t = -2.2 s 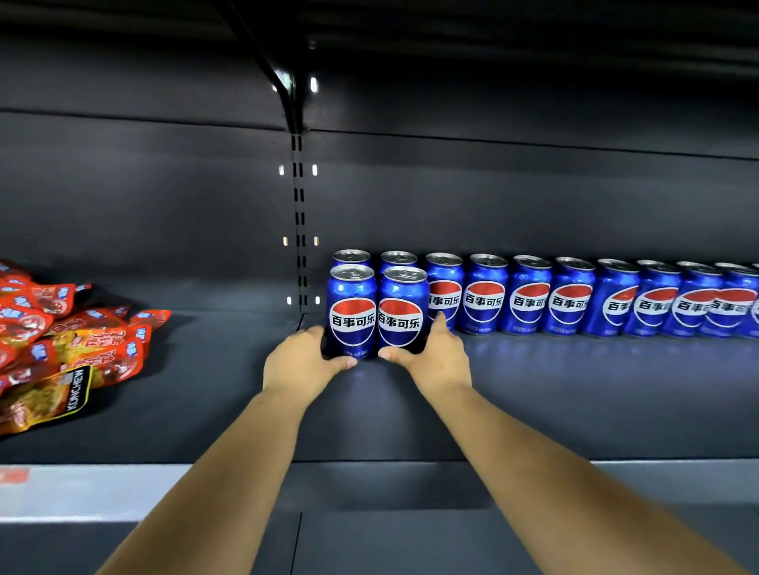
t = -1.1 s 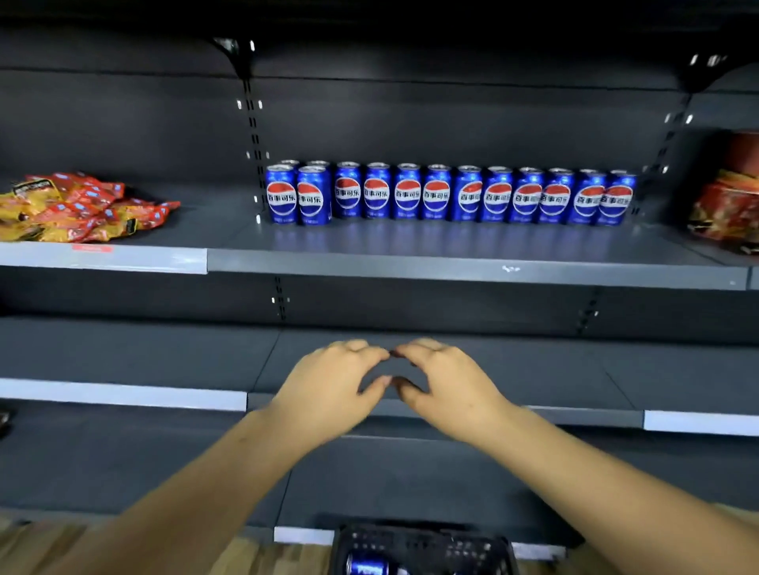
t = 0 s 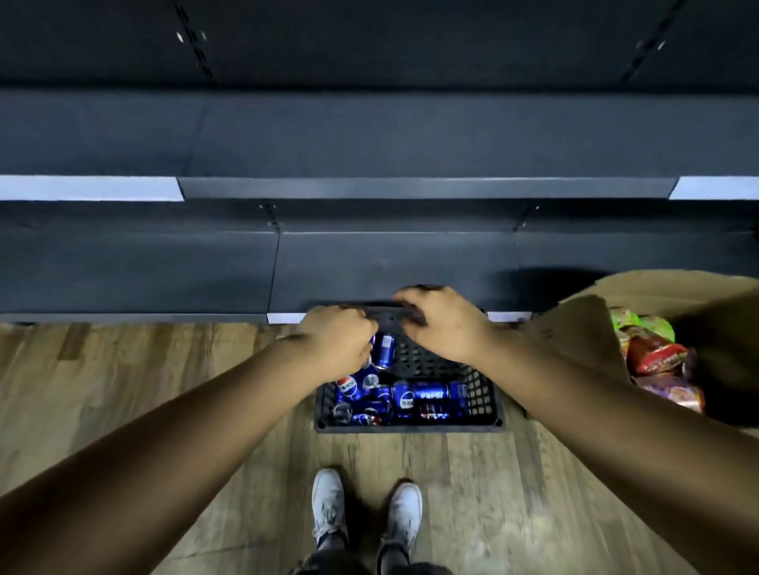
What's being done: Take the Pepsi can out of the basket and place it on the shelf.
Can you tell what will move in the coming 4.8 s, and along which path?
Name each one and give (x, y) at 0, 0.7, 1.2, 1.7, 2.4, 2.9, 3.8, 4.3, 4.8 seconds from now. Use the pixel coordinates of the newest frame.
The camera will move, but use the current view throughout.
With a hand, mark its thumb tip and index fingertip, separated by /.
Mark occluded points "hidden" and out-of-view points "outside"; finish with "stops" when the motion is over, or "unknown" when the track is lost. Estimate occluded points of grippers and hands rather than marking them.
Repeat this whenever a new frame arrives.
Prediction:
blue Pepsi can: (403, 397) (403, 397) (403, 397) (403, 397) (404, 400) (403, 399) (376, 378) (363, 274) (322, 65)
left hand: (373, 332)/(371, 322) (341, 421)/(334, 418) (357, 421)/(358, 427) (365, 403)/(366, 408) (362, 385)/(363, 388) (354, 395)/(356, 400) (340, 381)/(346, 396) (309, 268)/(374, 308) outside/(304, 33)
right hand: (401, 319)/(390, 295) (420, 400)/(424, 376) (409, 414)/(411, 406) (407, 398)/(411, 401) (390, 389)/(417, 377) (395, 399)/(419, 377) (360, 380)/(397, 356) (329, 287)/(387, 246) (255, 76)/outside

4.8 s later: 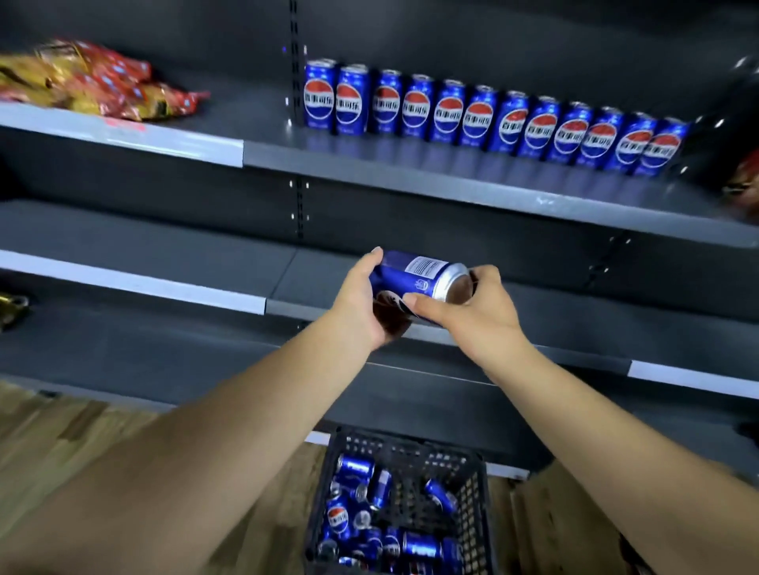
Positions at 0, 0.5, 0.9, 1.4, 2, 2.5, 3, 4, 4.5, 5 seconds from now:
blue Pepsi can: (419, 285) (427, 236) (415, 221) (429, 219) (444, 230) (454, 231) (459, 228) (495, 248) (485, 203) (378, 101)
left hand: (392, 249)/(409, 268) (405, 179)/(395, 210) (403, 144)/(391, 180) (433, 123)/(439, 186) (465, 133)/(455, 176) (470, 127)/(472, 194) (453, 123)/(485, 197) (469, 137)/(539, 199) (421, 197)/(435, 210) (325, 134)/(327, 139)
right hand: (405, 292)/(453, 273) (405, 281)/(461, 251) (422, 272)/(433, 236) (485, 240)/(410, 240) (419, 268)/(449, 236) (438, 272)/(414, 261) (414, 270)/(430, 251) (482, 330)/(454, 265) (451, 252)/(467, 212) (351, 131)/(378, 113)

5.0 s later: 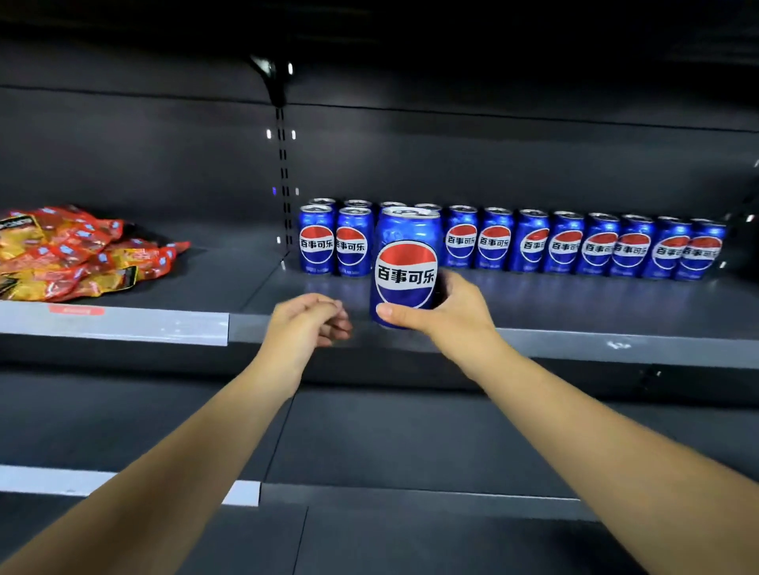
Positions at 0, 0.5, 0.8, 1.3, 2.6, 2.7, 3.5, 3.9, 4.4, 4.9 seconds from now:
blue Pepsi can: (407, 267) (382, 261) (386, 258) (400, 247) (394, 243) (393, 250) stops
left hand: (336, 303)/(342, 315) (308, 259)/(310, 265) (315, 259)/(294, 243) (320, 274)/(306, 254) (311, 263)/(311, 252) (310, 266)/(309, 259) (467, 430)/(473, 418) outside outside outside
right hand: (376, 310)/(405, 276) (363, 289)/(386, 273) (369, 290)/(391, 268) (377, 274)/(413, 258) (380, 277)/(405, 263) (380, 280)/(397, 266) (527, 482)/(518, 419) outside/(601, 542) outside outside

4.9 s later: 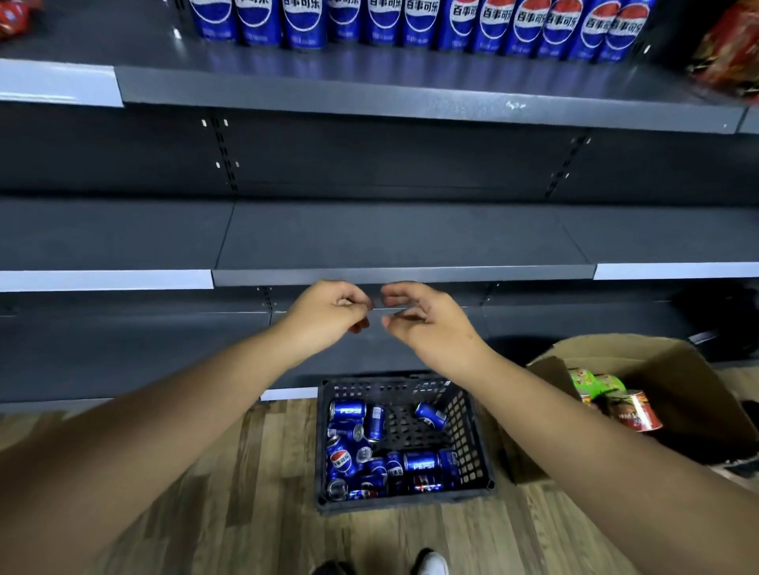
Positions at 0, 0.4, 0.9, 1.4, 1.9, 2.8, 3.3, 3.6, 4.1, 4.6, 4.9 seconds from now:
blue Pepsi can: (420, 461) (420, 461) (420, 461) (420, 461) (420, 461) (420, 461) (420, 461) (420, 461) (415, 461) (428, 452) (446, 453)
left hand: (363, 305)/(374, 306) (414, 312)/(426, 313) (479, 345)/(484, 345) (415, 383)/(422, 387) (379, 445)/(372, 444) (377, 536)/(376, 546) (374, 482)/(375, 487) (361, 459)/(362, 460) (358, 455)/(360, 457) (377, 461)/(386, 461) (380, 434)/(385, 438)
right hand: (379, 316)/(375, 287) (450, 315)/(441, 294) (510, 329)/(498, 313) (495, 368)/(495, 366) (481, 439)/(481, 439) (450, 525)/(451, 532) (425, 478)/(426, 483) (420, 460)/(417, 450) (413, 469)/(402, 444) (429, 462)/(424, 431) (450, 464)/(442, 431)

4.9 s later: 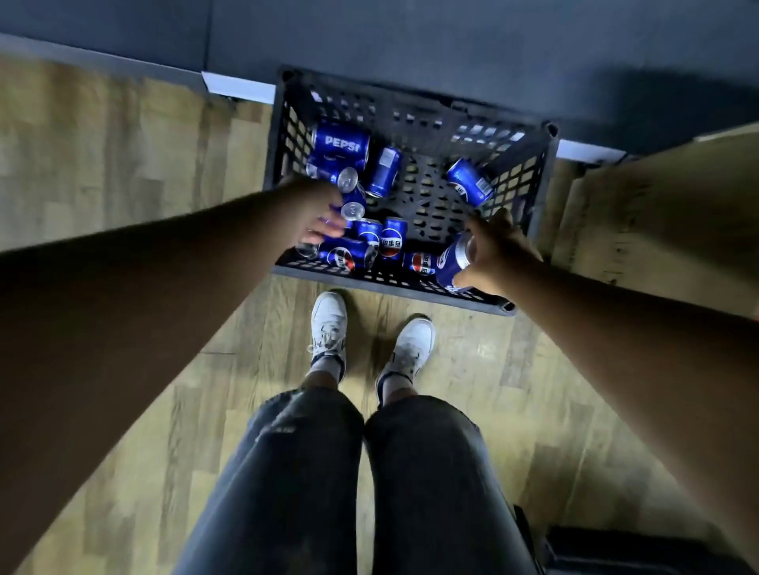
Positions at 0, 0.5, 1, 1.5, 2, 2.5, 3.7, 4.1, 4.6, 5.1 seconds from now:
blue Pepsi can: (457, 260) (497, 321) hidden hidden hidden hidden hidden hidden hidden hidden
left hand: (338, 200)/(344, 211) (365, 170)/(384, 217) unknown
right hand: (455, 280)/(466, 222) (495, 357)/(499, 274) unknown

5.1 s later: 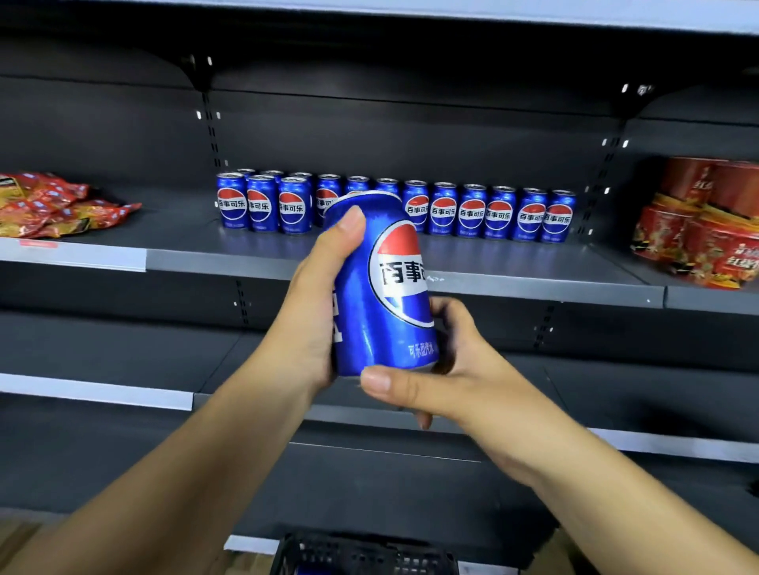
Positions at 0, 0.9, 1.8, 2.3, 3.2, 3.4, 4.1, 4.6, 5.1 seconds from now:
blue Pepsi can: (382, 285) (423, 316) (306, 215) (298, 214) (326, 206) stops
left hand: (382, 218)/(411, 253) (432, 261)/(432, 264) (285, 240)/(288, 238) (288, 236)/(290, 239) (286, 224)/(291, 227) (287, 225)/(292, 227) (281, 217)/(286, 221) (293, 248)/(301, 253) (336, 340)/(340, 351)
right hand: (352, 400)/(387, 317) (378, 401)/(405, 326) (290, 249)/(327, 226) (291, 245)/(321, 227) (317, 228)/(351, 228) (318, 229)/(354, 217) (321, 223)/(334, 199) (318, 253)/(313, 227) (370, 361)/(359, 351)

